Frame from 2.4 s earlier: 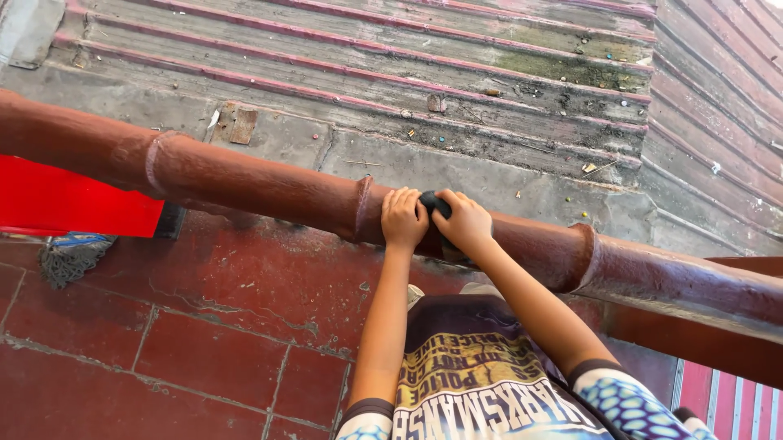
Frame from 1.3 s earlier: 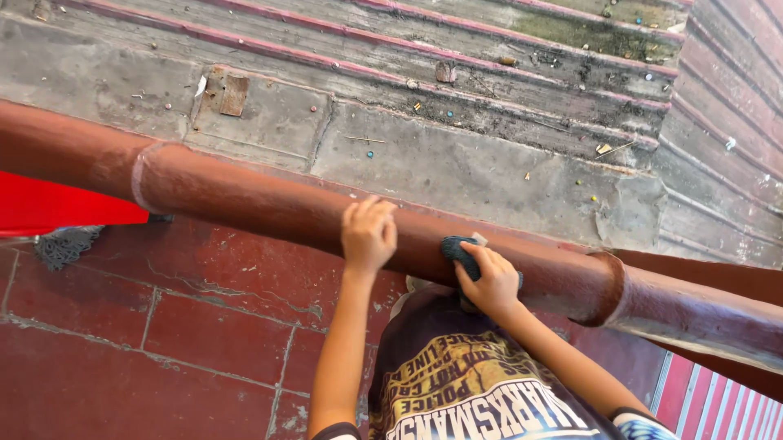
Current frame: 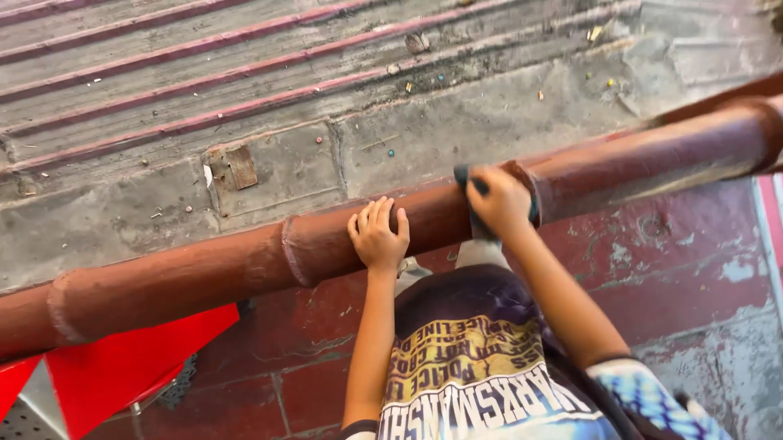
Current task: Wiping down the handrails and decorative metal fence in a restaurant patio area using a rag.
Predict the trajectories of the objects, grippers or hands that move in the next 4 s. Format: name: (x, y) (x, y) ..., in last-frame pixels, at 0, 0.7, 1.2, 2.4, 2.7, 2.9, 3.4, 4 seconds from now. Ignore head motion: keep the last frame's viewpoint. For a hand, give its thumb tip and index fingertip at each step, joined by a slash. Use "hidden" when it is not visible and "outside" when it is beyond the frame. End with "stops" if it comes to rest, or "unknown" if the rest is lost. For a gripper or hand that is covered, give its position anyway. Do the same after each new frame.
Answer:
dark blue rag: (472, 186) (439, 219) (445, 209) (516, 302) (560, 320) (587, 330) (627, 350) (612, 367)
left hand: (400, 210)/(389, 201) (400, 222)/(395, 215) (397, 218)/(392, 205) (500, 281)/(502, 273) (547, 308)/(549, 300) (566, 319)/(578, 314) (633, 365)/(640, 365) (624, 375)/(630, 372)
right hand: (470, 183)/(472, 173) (435, 225)/(438, 211) (440, 202)/(445, 191) (531, 307)/(535, 281) (567, 335)/(572, 309) (597, 349)/(604, 322) (603, 355)/(618, 322) (609, 374)/(611, 359)

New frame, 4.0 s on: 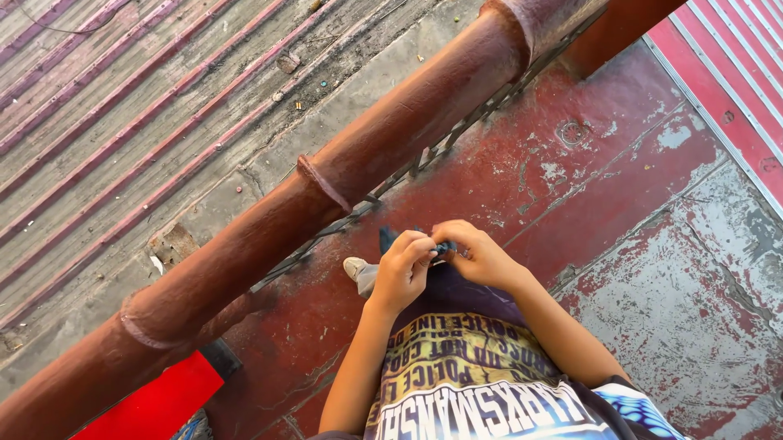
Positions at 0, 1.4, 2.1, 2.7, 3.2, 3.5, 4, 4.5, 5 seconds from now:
dark blue rag: (431, 249) (475, 214) (378, 206) (435, 252) (328, 209) (374, 219) (363, 204) (370, 189) (359, 203)
left hand: (433, 250)/(432, 245) (398, 253)/(402, 240) (257, 264)/(252, 263) (382, 305)/(382, 294) (316, 317)/(303, 314) (361, 296)/(361, 290) (300, 250)/(295, 243) (361, 229)/(328, 221) (361, 220)/(338, 207)
right hand: (443, 257)/(436, 244) (541, 188)/(540, 174) (463, 86)/(465, 76) (468, 202)/(470, 199) (495, 102)/(495, 81) (468, 194)/(469, 192) (424, 146)/(425, 143) (423, 159)/(423, 130) (383, 224)/(354, 200)

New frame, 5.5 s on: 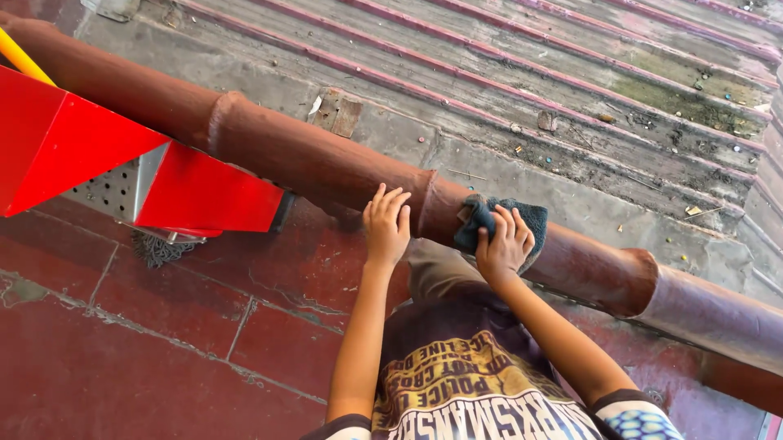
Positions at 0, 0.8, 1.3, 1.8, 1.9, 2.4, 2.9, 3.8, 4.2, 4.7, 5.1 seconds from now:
dark blue rag: (499, 227) (281, 131) (428, 168) (297, 137) (329, 171) (366, 244) (139, 202) (155, 218) (166, 182) (183, 144) (144, 183)
left hand: (409, 209)/(410, 195) (255, 157)/(237, 147) (269, 154)/(267, 138) (286, 198)/(284, 185) (282, 209)/(284, 197) (344, 265)/(334, 235) (164, 275)/(157, 256) (80, 127)/(99, 112) (98, 146)/(106, 123) (95, 152)/(123, 132) (77, 157)/(120, 131)
right hand: (479, 230)/(492, 210) (246, 137)/(253, 124) (430, 161)/(437, 153) (280, 164)/(279, 149) (322, 206)/(312, 192) (385, 236)/(385, 232) (141, 237)/(157, 181) (133, 219)/(152, 214) (141, 165)/(153, 179) (152, 107)/(171, 121) (102, 162)/(125, 169)

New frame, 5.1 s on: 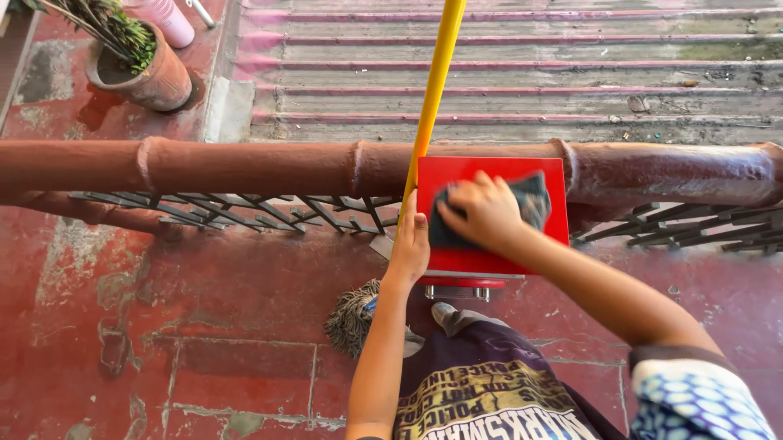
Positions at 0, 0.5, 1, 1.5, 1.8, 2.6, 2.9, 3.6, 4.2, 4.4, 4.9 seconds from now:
dark blue rag: (492, 211) (490, 257) (397, 356) (304, 393) (234, 361) (114, 333) (51, 329) (18, 211) (41, 147) (71, 138) (74, 144)
left hand: (420, 215)/(412, 192) (397, 250)/(407, 221) (373, 355)/(374, 343) (290, 390)/(290, 386) (218, 368)/(217, 368) (76, 368)/(93, 361) (34, 321)/(52, 316) (25, 235)/(20, 226) outside/(1, 107) (24, 124)/(35, 119) outside/(18, 120)
right hand: (441, 211)/(459, 211) (430, 270)/(446, 269) (398, 333)/(401, 343) (323, 375)/(328, 375) (261, 371)/(263, 361) (114, 299)/(124, 301) (55, 328)/(56, 309) outside (59, 109)/(70, 91) (57, 140)/(63, 123) (80, 137)/(79, 126)

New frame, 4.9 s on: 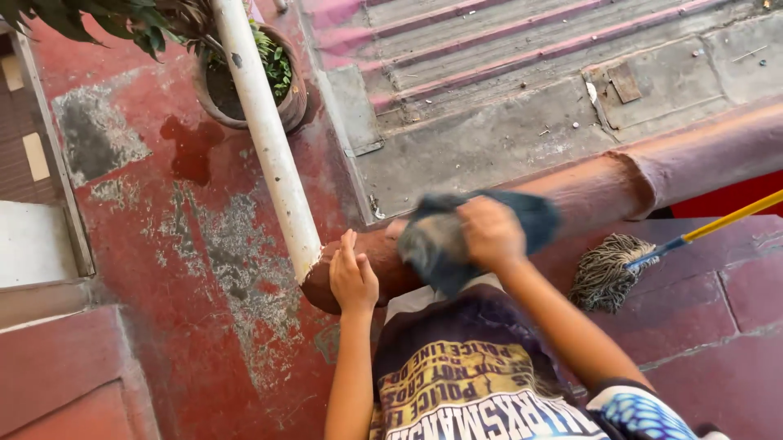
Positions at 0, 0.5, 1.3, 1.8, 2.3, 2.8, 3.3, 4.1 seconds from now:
dark blue rag: (471, 235) (448, 247) (615, 238) (561, 233) (584, 247) (687, 235) (687, 233) (753, 210)
left hand: (361, 249)/(350, 227) (372, 254)/(363, 231) (487, 265)/(477, 248) (576, 248)/(553, 212) (604, 293)/(590, 221) (708, 267)/(697, 208) (677, 247)/(674, 214) (779, 236)/(772, 193)
right hand: (468, 223)/(463, 209) (391, 268)/(391, 241) (636, 222)/(636, 212) (593, 251)/(590, 238) (620, 259)/(623, 247) (738, 249)/(740, 233) (673, 236)/(671, 221) outside

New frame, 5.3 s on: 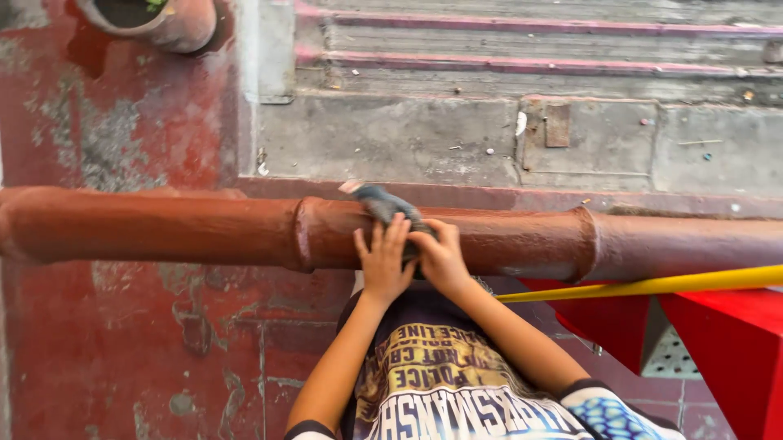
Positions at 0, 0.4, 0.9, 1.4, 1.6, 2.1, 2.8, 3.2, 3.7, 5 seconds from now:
dark blue rag: (389, 218) (498, 237) (363, 248) (350, 252) (336, 264) (261, 330) (141, 331) (126, 317) (41, 297) (151, 213)
left hand: (412, 255)/(402, 220) (507, 245)/(503, 221) (328, 255)/(328, 252) (319, 269)/(332, 261) (308, 277)/(323, 267) (249, 349)/(240, 317) (127, 341)/(137, 329) (102, 363)/(118, 341) (124, 270)/(140, 265) (29, 144)/(64, 128)
right hand: (423, 248)/(412, 234) (526, 229)/(524, 222) (354, 272)/(337, 243) (363, 269)/(339, 241) (355, 270)/(329, 249) (280, 313)/(277, 296) (196, 327)/(201, 318) (164, 312)/(164, 303) (20, 291)/(25, 276) (156, 206)/(150, 194)

